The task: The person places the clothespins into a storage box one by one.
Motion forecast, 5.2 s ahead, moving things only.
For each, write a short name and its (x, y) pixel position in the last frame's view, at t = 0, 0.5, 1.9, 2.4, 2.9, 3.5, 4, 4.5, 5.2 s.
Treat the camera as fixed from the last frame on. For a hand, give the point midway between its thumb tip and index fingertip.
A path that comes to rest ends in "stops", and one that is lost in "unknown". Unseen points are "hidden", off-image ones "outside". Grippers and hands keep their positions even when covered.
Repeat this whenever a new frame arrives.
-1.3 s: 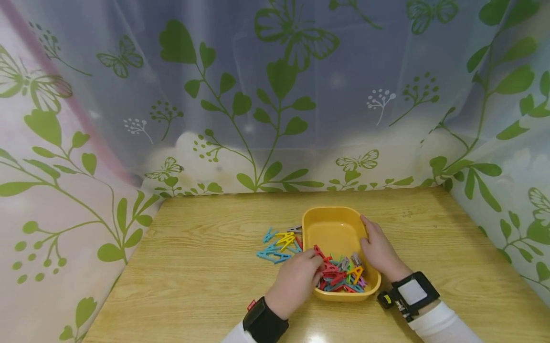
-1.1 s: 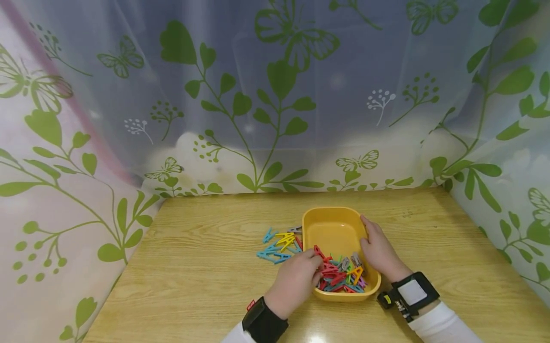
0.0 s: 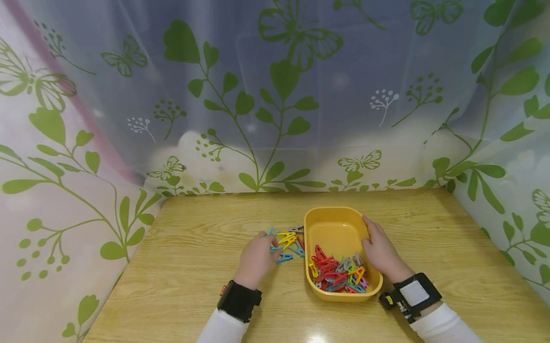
blue clothespin: (284, 258) (285, 258) (306, 245) (325, 262) (326, 270) (333, 269) stops
left hand: (279, 248) (278, 257) (297, 247) (313, 262) (314, 266) (311, 264) (281, 247) (272, 252) (272, 255)

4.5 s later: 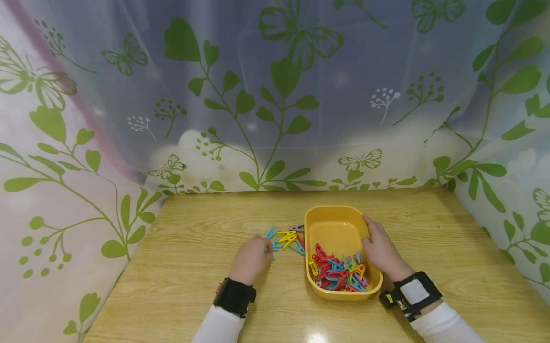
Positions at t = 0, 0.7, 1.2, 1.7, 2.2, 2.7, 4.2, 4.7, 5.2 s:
light blue clothespin: (271, 253) (272, 253) (271, 246) (302, 249) (332, 268) (332, 266) (321, 268) stops
left hand: (272, 250) (273, 253) (277, 244) (304, 245) (325, 262) (324, 268) (312, 255) (279, 240) (277, 244)

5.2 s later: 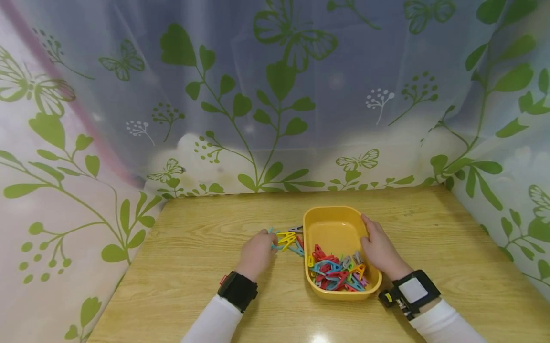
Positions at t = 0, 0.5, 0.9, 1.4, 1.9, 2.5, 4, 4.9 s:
light blue clothespin: (275, 247) (278, 247) (279, 247) (279, 248) (283, 240) (323, 259) (335, 270) (329, 273)
left hand: (277, 245) (279, 245) (277, 248) (274, 245) (283, 237) (318, 250) (329, 273) (313, 249)

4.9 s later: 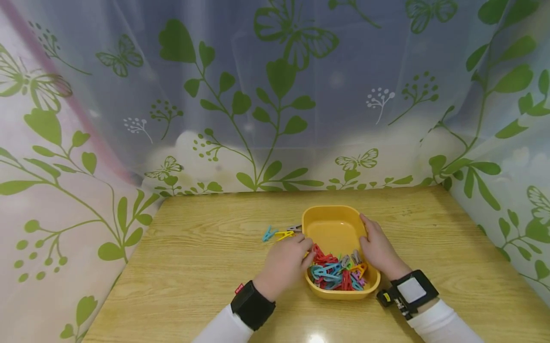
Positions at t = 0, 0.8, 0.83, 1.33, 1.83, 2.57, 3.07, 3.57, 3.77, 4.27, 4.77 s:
yellow clothespin: (286, 241) (286, 241) (286, 241) (288, 239) (288, 239) (288, 235) (307, 229) (329, 248) (330, 252) (331, 258) (329, 258)
left hand: (312, 248) (286, 245) (286, 245) (285, 245) (283, 246) (280, 238) (298, 234) (316, 249) (318, 251) (319, 255) (317, 256)

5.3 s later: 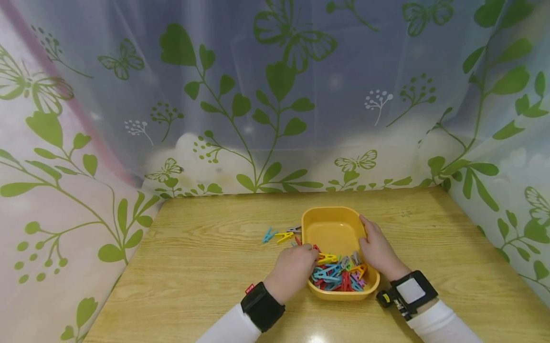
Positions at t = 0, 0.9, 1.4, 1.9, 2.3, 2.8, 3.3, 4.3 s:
yellow clothespin: (327, 258) (330, 243) stops
light blue clothespin: (295, 249) (295, 249) (295, 249) (295, 251) (294, 250) (295, 233) (309, 233) (329, 258)
left hand: (314, 257) (286, 239) (285, 246) (286, 250) (282, 247) (287, 231) (302, 234) (320, 255)

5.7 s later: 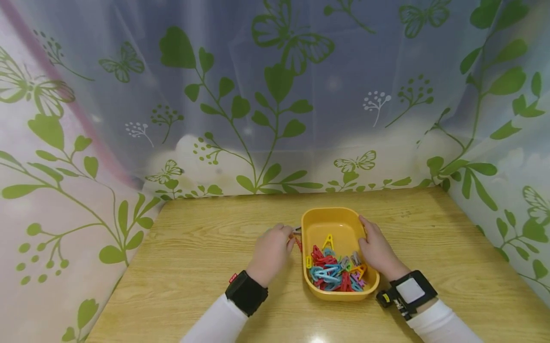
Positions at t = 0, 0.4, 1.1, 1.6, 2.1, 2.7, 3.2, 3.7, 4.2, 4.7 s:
yellow clothespin: (285, 236) (285, 236) (286, 237) (287, 237) (288, 231) (311, 227) (327, 252) (326, 257) stops
left hand: (293, 237) (276, 237) (279, 242) (278, 241) (279, 234) (300, 231) (313, 248) (313, 251) stops

